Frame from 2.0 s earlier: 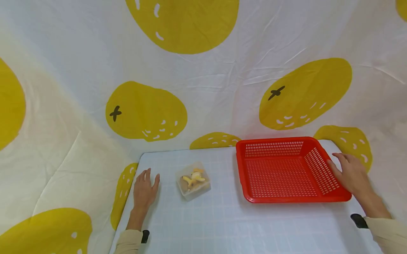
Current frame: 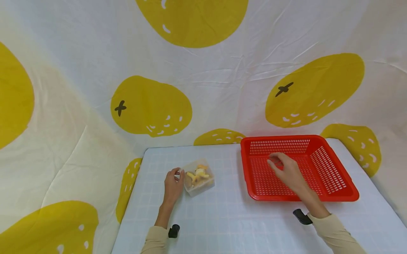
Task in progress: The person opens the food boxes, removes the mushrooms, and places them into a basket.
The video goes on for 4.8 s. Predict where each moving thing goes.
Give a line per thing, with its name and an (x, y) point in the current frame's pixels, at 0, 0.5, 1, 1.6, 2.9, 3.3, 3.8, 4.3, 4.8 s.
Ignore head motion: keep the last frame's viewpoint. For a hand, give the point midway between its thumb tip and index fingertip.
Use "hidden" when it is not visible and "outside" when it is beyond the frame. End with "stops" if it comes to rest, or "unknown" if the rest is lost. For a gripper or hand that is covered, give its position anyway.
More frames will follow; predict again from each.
left hand: (180, 172) (181, 172) (183, 176) (189, 183) (190, 183) (189, 183) (183, 177) stops
right hand: (269, 161) (249, 165) (227, 173) (212, 184) (201, 187) (199, 181) (206, 166) (202, 156) (198, 148)

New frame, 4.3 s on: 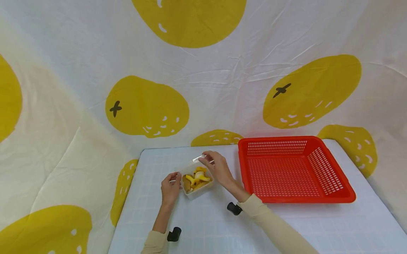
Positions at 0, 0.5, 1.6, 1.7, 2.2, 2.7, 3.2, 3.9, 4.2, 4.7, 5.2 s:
small pale cream-capped mushroom: (202, 176) (202, 176) (202, 176) (202, 176) (202, 176) (198, 178) (201, 172) (223, 160) (233, 156) (248, 153) (254, 154)
right hand: (199, 158) (195, 150) (200, 157) (199, 158) (195, 170) (196, 182) (199, 173) (222, 160) (233, 156) (249, 151) (255, 153)

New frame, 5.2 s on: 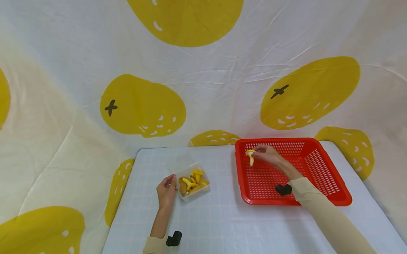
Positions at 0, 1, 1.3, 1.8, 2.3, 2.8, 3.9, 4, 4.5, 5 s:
small pale cream-capped mushroom: (251, 156) (246, 164) stops
yellow mushroom with dark-centered cap: (189, 183) (189, 183) (189, 183) (189, 183) (189, 183) (189, 183) (189, 182) (190, 182) (201, 173) (217, 164)
right hand: (252, 154) (249, 161) (247, 157) (235, 155) (216, 160) (199, 170) (188, 185) (189, 184) (201, 175) (218, 165)

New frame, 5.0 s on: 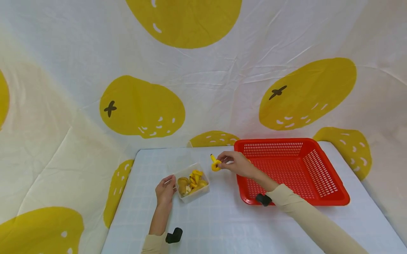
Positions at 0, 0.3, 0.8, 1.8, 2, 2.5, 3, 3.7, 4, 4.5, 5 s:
yellow mushroom with dark-centered cap: (216, 164) (227, 159) (246, 155) (255, 165) stops
right hand: (217, 166) (229, 161) (249, 155) (259, 166) (257, 166) (254, 157) (240, 155) (212, 161) (202, 166) (194, 174) (193, 175)

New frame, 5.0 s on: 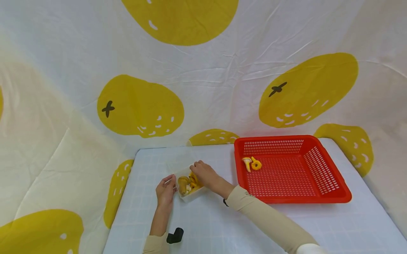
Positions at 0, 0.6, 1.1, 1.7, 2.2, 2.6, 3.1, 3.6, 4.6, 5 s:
yellow trumpet-shaped mushroom: (194, 173) (197, 169) (210, 162) (230, 153) (248, 150) (259, 152) (265, 158) (262, 161) stops
right hand: (192, 174) (196, 167) (211, 160) (234, 152) (252, 150) (262, 152) (268, 157) (265, 158) (242, 152) (225, 157)

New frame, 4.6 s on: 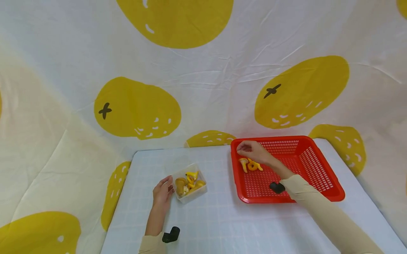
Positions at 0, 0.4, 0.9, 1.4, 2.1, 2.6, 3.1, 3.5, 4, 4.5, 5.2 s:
large tan thick-stemmed mushroom: (180, 185) (180, 185) (180, 185) (180, 185) (180, 186) (183, 182) (188, 174) (201, 168) (223, 161) (241, 162) (248, 175)
right hand: (238, 153) (222, 157) (205, 165) (190, 176) (180, 189) (179, 184) (187, 173) (199, 165) (222, 157) (243, 157) (249, 170)

